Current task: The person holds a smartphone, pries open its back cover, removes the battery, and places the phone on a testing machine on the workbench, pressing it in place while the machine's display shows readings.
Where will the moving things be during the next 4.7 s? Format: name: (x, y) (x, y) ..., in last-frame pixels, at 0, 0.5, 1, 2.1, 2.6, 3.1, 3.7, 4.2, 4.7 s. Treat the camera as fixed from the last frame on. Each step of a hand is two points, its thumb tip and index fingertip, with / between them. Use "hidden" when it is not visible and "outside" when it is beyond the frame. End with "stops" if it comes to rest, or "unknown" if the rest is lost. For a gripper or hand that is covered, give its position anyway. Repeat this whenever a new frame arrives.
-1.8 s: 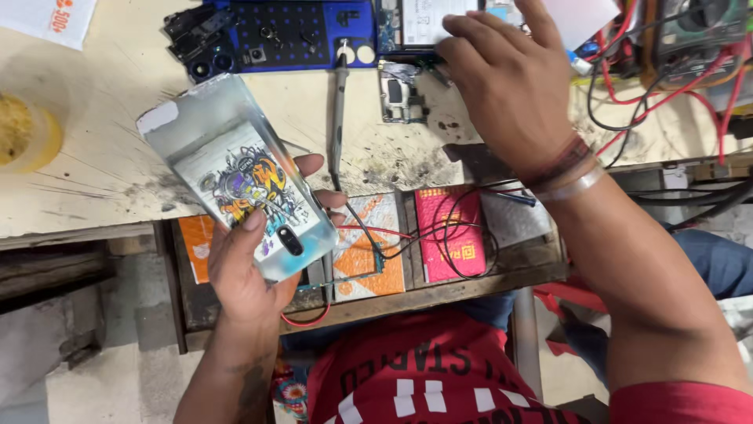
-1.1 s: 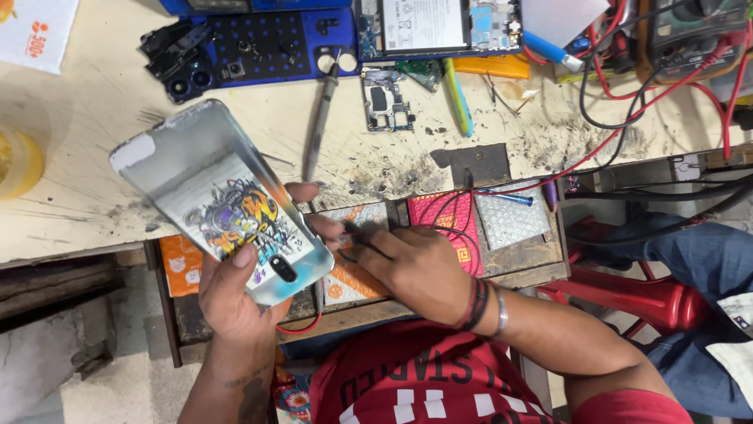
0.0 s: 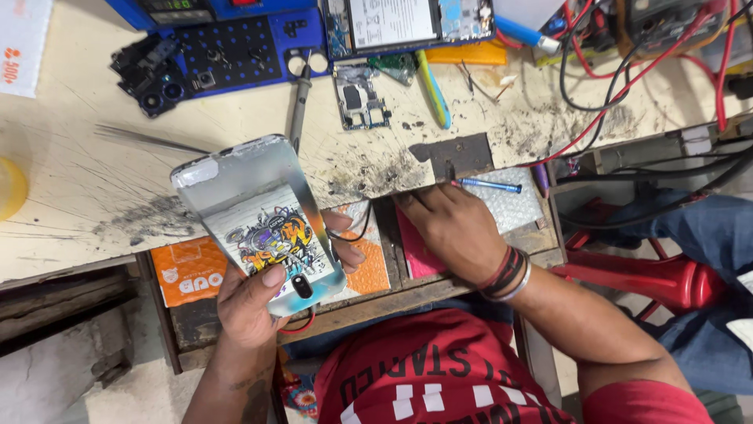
silver smartphone with graffiti sticker: (261, 224) (282, 227) (337, 219) (332, 253) (363, 247) (365, 241) (383, 243) (435, 265) (387, 269)
white utility knife: hidden hidden hidden outside (690, 227) (493, 202) (461, 228) (520, 224) (500, 220)
looped black cable: (391, 206) (401, 199) (432, 212) stops
left hand: (277, 266)/(311, 211) (295, 258)/(308, 222) (343, 250)/(355, 222) (320, 258)/(333, 234) (347, 276)/(377, 238) (355, 260)/(390, 211) (357, 280)/(391, 209) (429, 306)/(399, 214) (362, 270)/(412, 227)
right hand: (419, 221)/(397, 192) (425, 262)/(404, 229) (687, 211)/(680, 188) outside outside (529, 212)/(515, 192) (469, 240)/(464, 226) (528, 245)/(503, 222) (502, 245)/(489, 213)

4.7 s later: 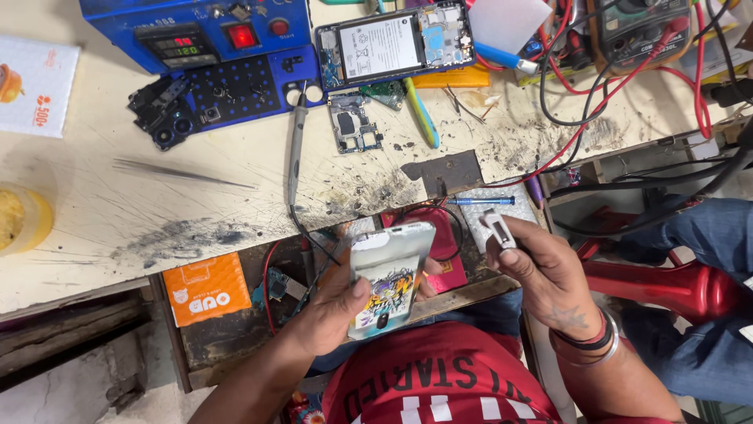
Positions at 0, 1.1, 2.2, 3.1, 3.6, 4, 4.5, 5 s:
white utility knife: (500, 231) (477, 236) hidden hidden hidden (455, 250) (451, 254) (451, 278)
left hand: (362, 281)/(411, 239) (347, 269)/(414, 240) (346, 267)/(418, 242) (348, 275)/(420, 244) (354, 281)/(418, 245) (346, 282)/(419, 234) (384, 285)/(419, 261) (406, 301)/(421, 268)
right hand: (503, 255)/(489, 224) (486, 245)/(474, 225) (462, 246)/(448, 222) (468, 244)/(450, 221) (461, 247)/(452, 231) (455, 257)/(449, 244) (451, 261)/(454, 244) (452, 286)/(456, 275)

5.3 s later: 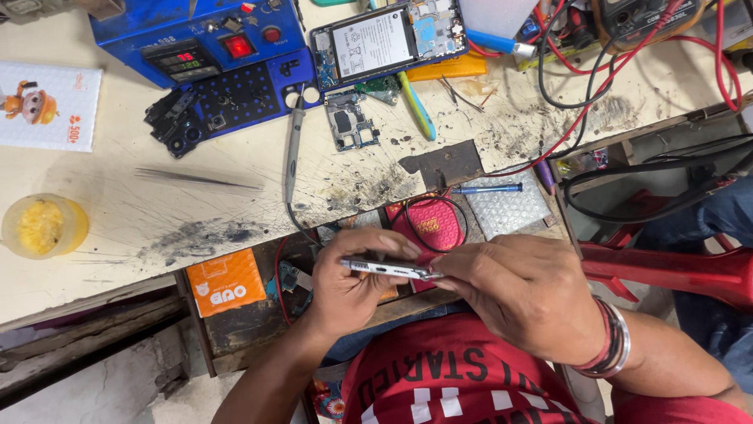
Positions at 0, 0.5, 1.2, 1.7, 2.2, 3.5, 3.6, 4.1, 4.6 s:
silver smartphone with graffiti sticker: (386, 269) (371, 258) (357, 255) (355, 249) (354, 242) stops
white utility knife: (438, 276) (404, 261) (390, 257) (399, 247) (394, 240) (384, 237) stops
left hand: (399, 274)/(386, 243) (386, 257)/(382, 253) (379, 257)/(364, 261) (374, 251)/(357, 255) (368, 243)/(358, 247) (366, 238)/(360, 222) stops
right hand: (444, 286)/(447, 266) (425, 270)/(419, 254) (399, 268)/(400, 247) (405, 253)/(409, 238) (398, 246)/(403, 228) (400, 248)/(397, 230) (401, 246)/(398, 230) (400, 245)/(395, 230) (393, 249)/(394, 229)

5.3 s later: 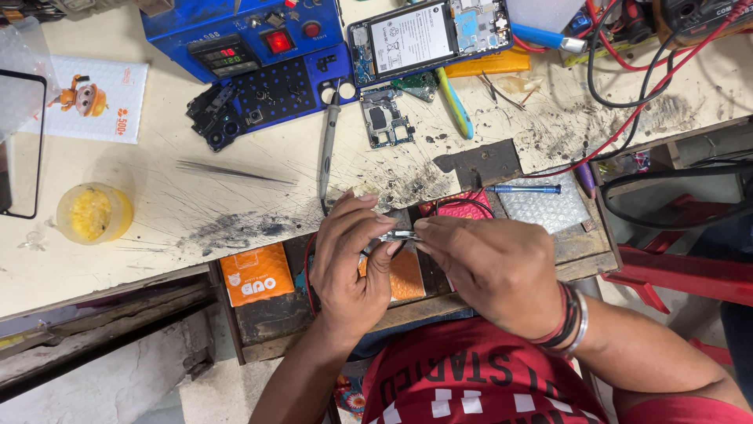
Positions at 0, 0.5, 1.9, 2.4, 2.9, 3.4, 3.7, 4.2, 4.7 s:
left hand: (400, 237)/(390, 220) (398, 238)/(385, 221) (399, 252)/(391, 236) (397, 253)/(391, 233) (379, 249)/(386, 220) (372, 247)/(388, 219) stops
right hand: (428, 250)/(428, 230) (437, 249)/(429, 230) (429, 256)/(427, 243) (426, 259)/(425, 244) (432, 258)/(421, 238) (438, 270)/(416, 241) (438, 268)/(414, 240) (430, 264)/(413, 243) (427, 259)/(413, 240)

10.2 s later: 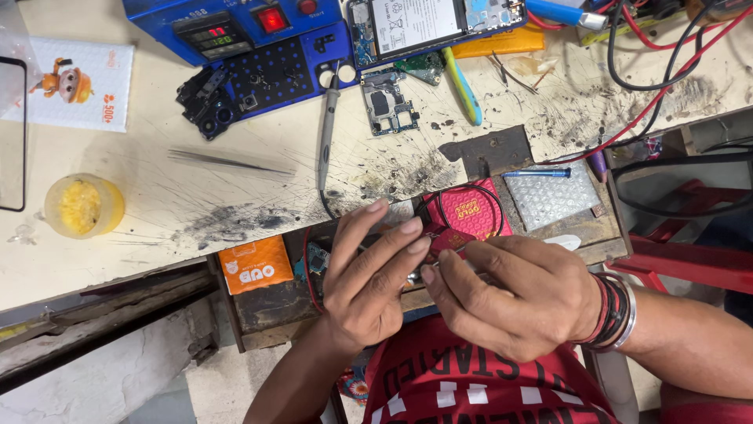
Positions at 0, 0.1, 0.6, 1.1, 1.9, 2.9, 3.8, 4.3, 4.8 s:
silver smartphone with graffiti sticker: (419, 257) (425, 259) (421, 273) (421, 274) (400, 257) (407, 243) (413, 234) (417, 233) (422, 235)
white utility knife: (518, 252) (521, 256) (513, 297) (513, 298) (435, 267) (433, 254) (433, 237) (561, 229) (448, 245)
left hand: (406, 261)/(423, 238) (403, 267)/(426, 248) (416, 321)/(403, 323) (426, 316)/(394, 328) (421, 285)/(423, 278) (423, 256)/(414, 253) (434, 251)/(413, 245) (422, 237)/(417, 242) (420, 237)/(418, 242)
right hand: (455, 288)/(433, 271) (456, 293)/(437, 278) (457, 330)/(446, 313) (465, 331)/(452, 312) (462, 284)/(447, 262) (448, 268)/(444, 244) (462, 264)/(448, 228) (474, 257)/(449, 225) (477, 252)/(454, 234)

